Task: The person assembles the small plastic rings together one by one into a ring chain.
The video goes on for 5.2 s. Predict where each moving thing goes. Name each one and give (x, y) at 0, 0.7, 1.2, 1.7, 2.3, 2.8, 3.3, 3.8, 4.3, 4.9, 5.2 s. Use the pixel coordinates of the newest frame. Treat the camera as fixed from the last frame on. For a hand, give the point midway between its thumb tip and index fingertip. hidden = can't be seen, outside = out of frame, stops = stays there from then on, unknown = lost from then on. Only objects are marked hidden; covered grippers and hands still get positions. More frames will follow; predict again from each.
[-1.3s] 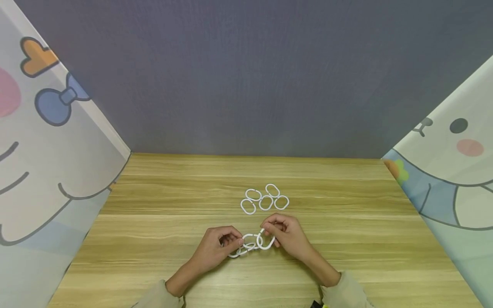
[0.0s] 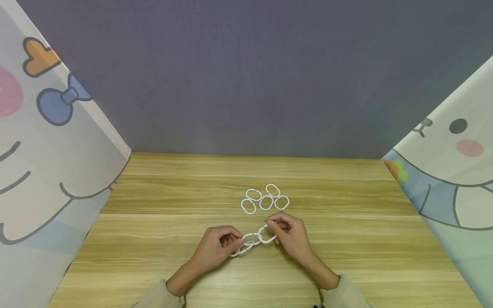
white plastic ring chain: (246, 244) (239, 232) (241, 232) (222, 229) stops
left hand: (242, 247) (229, 231) (236, 233) (252, 230) (252, 238) stops
right hand: (267, 227) (270, 230) (268, 232) (265, 233) (265, 234) (265, 235) (272, 224) (280, 208) (284, 203) stops

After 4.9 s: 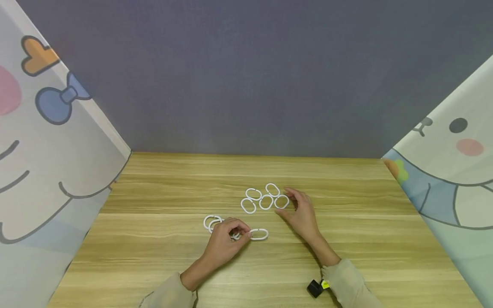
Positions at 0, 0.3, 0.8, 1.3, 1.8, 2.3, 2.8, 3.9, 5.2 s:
white plastic ring: (282, 202) (281, 202) (283, 202) (282, 198) (279, 203) (272, 215) (265, 227) (272, 225) (265, 227)
left hand: (251, 239) (251, 239) (251, 239) (250, 239) (250, 239) (251, 239) (251, 238) (251, 239) (243, 231)
right hand: (282, 202) (281, 202) (283, 202) (285, 199) (280, 203) (275, 215) (269, 228) (273, 224) (272, 233)

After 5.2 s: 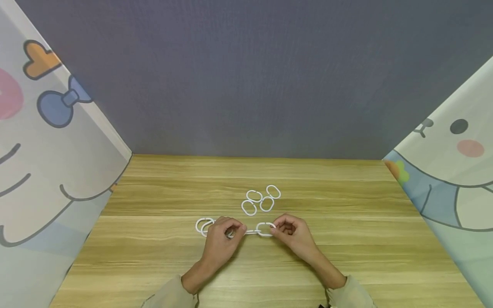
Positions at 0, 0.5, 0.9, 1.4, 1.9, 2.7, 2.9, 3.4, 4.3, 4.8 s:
white plastic ring: (273, 192) (273, 192) (273, 192) (273, 192) (273, 192) (273, 192) (273, 192) (273, 192) (284, 201) (284, 201)
left hand: (244, 233) (247, 236) (249, 234) (253, 240) stops
right hand: (272, 234) (269, 239) (269, 240) (268, 242) (267, 242) (273, 219) (273, 214) (278, 204) (283, 209) (283, 203)

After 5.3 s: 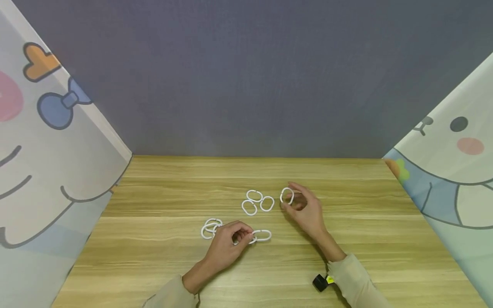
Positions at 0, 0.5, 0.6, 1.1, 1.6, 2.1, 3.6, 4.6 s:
white plastic ring: (287, 196) (281, 199) (280, 202) (274, 215) (268, 228) (268, 228) (274, 232) (276, 227)
right hand: (287, 197) (282, 201) (281, 204) (275, 217) (268, 232) (267, 232) (273, 227) (281, 227)

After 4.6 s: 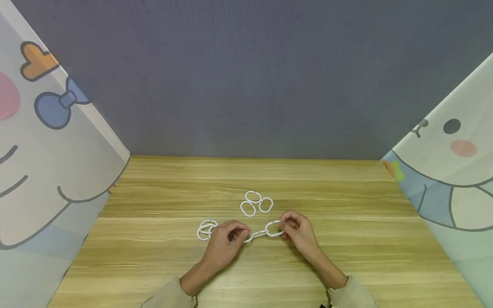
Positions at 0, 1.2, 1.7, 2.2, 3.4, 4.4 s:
white plastic ring: (259, 234) (250, 239) (252, 243) (251, 243) hidden hidden
white plastic ring: (274, 228) (263, 234) stops
right hand: (280, 228) (272, 237) (270, 239) (270, 236) (268, 208) (265, 207)

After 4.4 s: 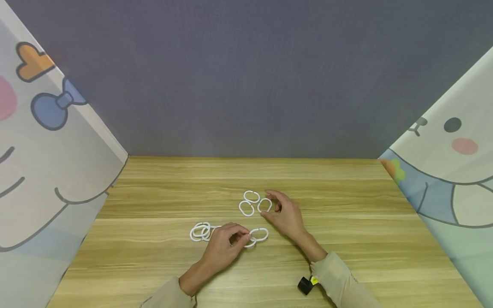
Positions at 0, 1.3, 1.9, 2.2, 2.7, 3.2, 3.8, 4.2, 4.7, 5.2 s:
white plastic ring: (265, 205) (270, 212) (269, 219) (266, 225) (266, 229) (267, 232) (267, 234) (269, 227) (272, 224) (275, 226)
right hand: (264, 206) (271, 210) (271, 217) (268, 224) (266, 224) (266, 225) (267, 229) (268, 221) (276, 221) (278, 226)

